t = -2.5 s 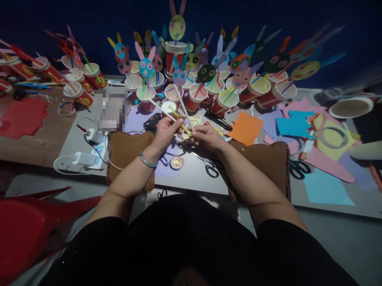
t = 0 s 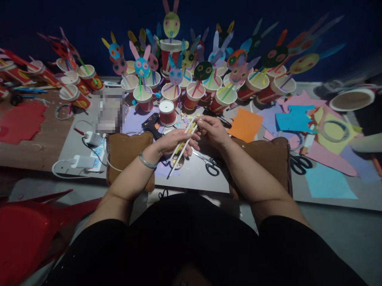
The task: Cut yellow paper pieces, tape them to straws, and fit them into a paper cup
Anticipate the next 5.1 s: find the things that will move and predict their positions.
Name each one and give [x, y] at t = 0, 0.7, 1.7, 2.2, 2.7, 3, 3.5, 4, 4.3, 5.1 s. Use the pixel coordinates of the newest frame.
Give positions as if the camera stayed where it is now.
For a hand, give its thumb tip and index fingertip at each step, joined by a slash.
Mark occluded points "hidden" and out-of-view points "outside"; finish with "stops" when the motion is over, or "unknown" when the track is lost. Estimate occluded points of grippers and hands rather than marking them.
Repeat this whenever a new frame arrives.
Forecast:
bundle of white straws with yellow paper: [184, 143] [183, 145] [183, 144] [183, 145] [182, 146] [180, 150] [182, 118] [171, 117] [173, 118] [174, 119]
left hand: [195, 134]/[198, 139] [195, 134]/[201, 139] [195, 136]/[195, 143] [195, 137]/[195, 144] [197, 138]/[191, 144] [198, 143]/[192, 148] [193, 127]/[196, 125] [182, 116]/[191, 116] [181, 114]/[190, 119] [183, 114]/[189, 120]
right hand: [197, 121]/[194, 122] [194, 125]/[192, 126] [198, 120]/[191, 117] [197, 121]/[190, 118] [201, 116]/[192, 119] [191, 130]/[194, 133] [209, 110]/[209, 116] [186, 131]/[189, 133] [185, 132]/[185, 137] [184, 138]/[182, 144]

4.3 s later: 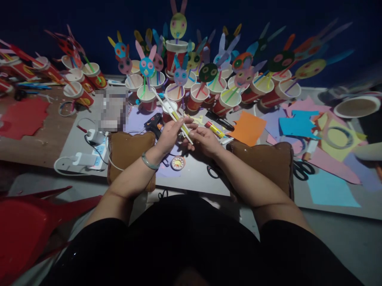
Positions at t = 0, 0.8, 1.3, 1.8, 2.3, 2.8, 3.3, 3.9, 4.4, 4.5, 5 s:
right hand: [188, 133]/[188, 138] [186, 140]/[184, 145] [187, 141]/[185, 146] [186, 145]/[185, 148] [184, 149]/[182, 149] [184, 145]/[182, 149] stops

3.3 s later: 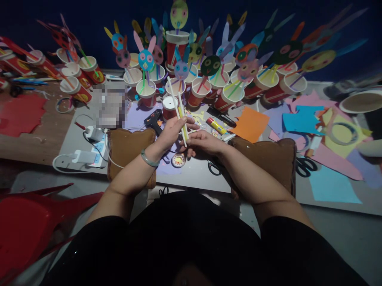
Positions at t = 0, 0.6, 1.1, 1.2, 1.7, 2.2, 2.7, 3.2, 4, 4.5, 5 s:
bundle of white straws with yellow paper: [180, 114] [180, 114] [180, 114] [180, 113] [181, 113] [181, 114] [182, 115] [183, 116] [183, 118] [189, 128] [193, 133]
black-handled scissors: [211, 164] [211, 164] [211, 164] [211, 164] [211, 164] [211, 164] [211, 164] [211, 164] [208, 159] [223, 158] [217, 141]
left hand: [190, 112]/[192, 122] [190, 113]/[193, 122] [190, 115]/[195, 120] [188, 114]/[194, 117] [184, 111]/[192, 111] [184, 112]/[190, 116] [188, 112]/[191, 116] [187, 113]/[190, 118] [187, 116]/[189, 121] [195, 122]/[195, 128] [201, 130]/[200, 136]
right hand: [185, 142]/[181, 145] [185, 141]/[182, 145] [184, 139]/[181, 144] [184, 139]/[182, 144] [184, 140]/[183, 146] [184, 142]/[180, 147] [184, 143]/[181, 148] [183, 140]/[181, 146] [217, 168]/[220, 164] [232, 164]/[238, 163] [215, 157]/[225, 146]

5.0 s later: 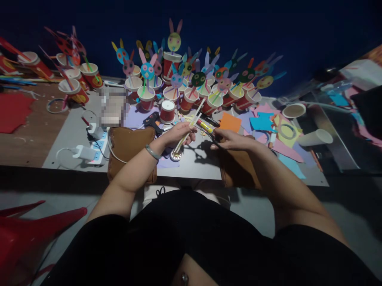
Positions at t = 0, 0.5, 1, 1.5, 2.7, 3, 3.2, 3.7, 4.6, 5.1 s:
bundle of white straws with yellow paper: [190, 129] [189, 134] [188, 137] [186, 143] [182, 142] [180, 132] [180, 131] [185, 130] [183, 127] [165, 115]
black-handled scissors: [209, 135] [207, 132] [206, 135] [207, 141] [209, 138] [209, 142] [208, 144] hidden hidden [210, 145]
left hand: [196, 125]/[195, 131] [199, 127]/[196, 134] [197, 133]/[195, 138] [197, 137]/[196, 142] [195, 134]/[194, 137] [184, 121]/[187, 122] [185, 119]/[186, 121] [189, 117]/[189, 119] [185, 114]/[187, 117] [160, 100]/[165, 105]
right hand: [209, 147]/[214, 140] [208, 143]/[215, 138] [208, 145]/[217, 145] [208, 151]/[217, 152] [208, 146]/[217, 149] [215, 150]/[217, 146] [213, 152]/[216, 149] [183, 133]/[186, 137] [182, 130]/[189, 137] [203, 121]/[204, 127]

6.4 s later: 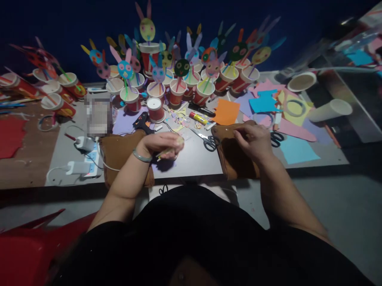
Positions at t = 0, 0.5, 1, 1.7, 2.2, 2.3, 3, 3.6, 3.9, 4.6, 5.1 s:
bundle of white straws with yellow paper: [170, 149] [171, 135] [167, 125] stops
roll of clear tape: [171, 155] [171, 155] [175, 151] [176, 155] [178, 155] [178, 154] [178, 147] [172, 153] [175, 150] [184, 142] [186, 142]
left hand: [182, 139]/[175, 145] [177, 114]/[176, 122] [168, 110]/[171, 113] [168, 110]/[171, 114] [168, 110]/[172, 111] [166, 109]/[172, 110] stops
right hand: [234, 132]/[233, 133] [174, 158]/[175, 156] [178, 155]/[176, 153] [182, 158]/[178, 156] [181, 162]/[181, 158] [182, 159]/[184, 156] [178, 147]/[183, 145] [174, 154]/[174, 145] [174, 152]/[174, 145] [183, 139]/[184, 135] [184, 148]/[183, 142]

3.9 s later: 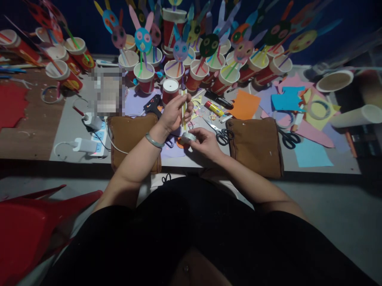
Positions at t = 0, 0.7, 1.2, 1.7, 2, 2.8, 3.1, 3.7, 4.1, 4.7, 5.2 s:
roll of clear tape: [188, 139] [198, 132] [200, 132] [200, 128] [200, 128] [201, 129] [208, 111] [212, 96] [209, 99] [209, 97] [208, 101]
dark utility knife: [169, 143] [169, 143] [169, 143] [170, 142] [176, 141] [183, 142] stops
left hand: [186, 93]/[191, 94] [185, 93]/[191, 93] [184, 92]/[190, 94] [183, 91]/[188, 94] [182, 90]/[188, 93] [187, 91]/[189, 96] [188, 92]/[188, 98] [196, 95]/[194, 103] [199, 95]/[196, 104] [199, 95]/[195, 103] [208, 108]/[197, 103]
right hand: [187, 141]/[187, 134] [197, 129]/[198, 124] [196, 138]/[196, 133] [167, 144]/[172, 140] [178, 145]/[182, 143] [200, 134]/[206, 123] [203, 118]/[206, 108] [217, 94]/[205, 99] [208, 105]/[207, 98] [207, 103]/[207, 94] [206, 105]/[206, 102]

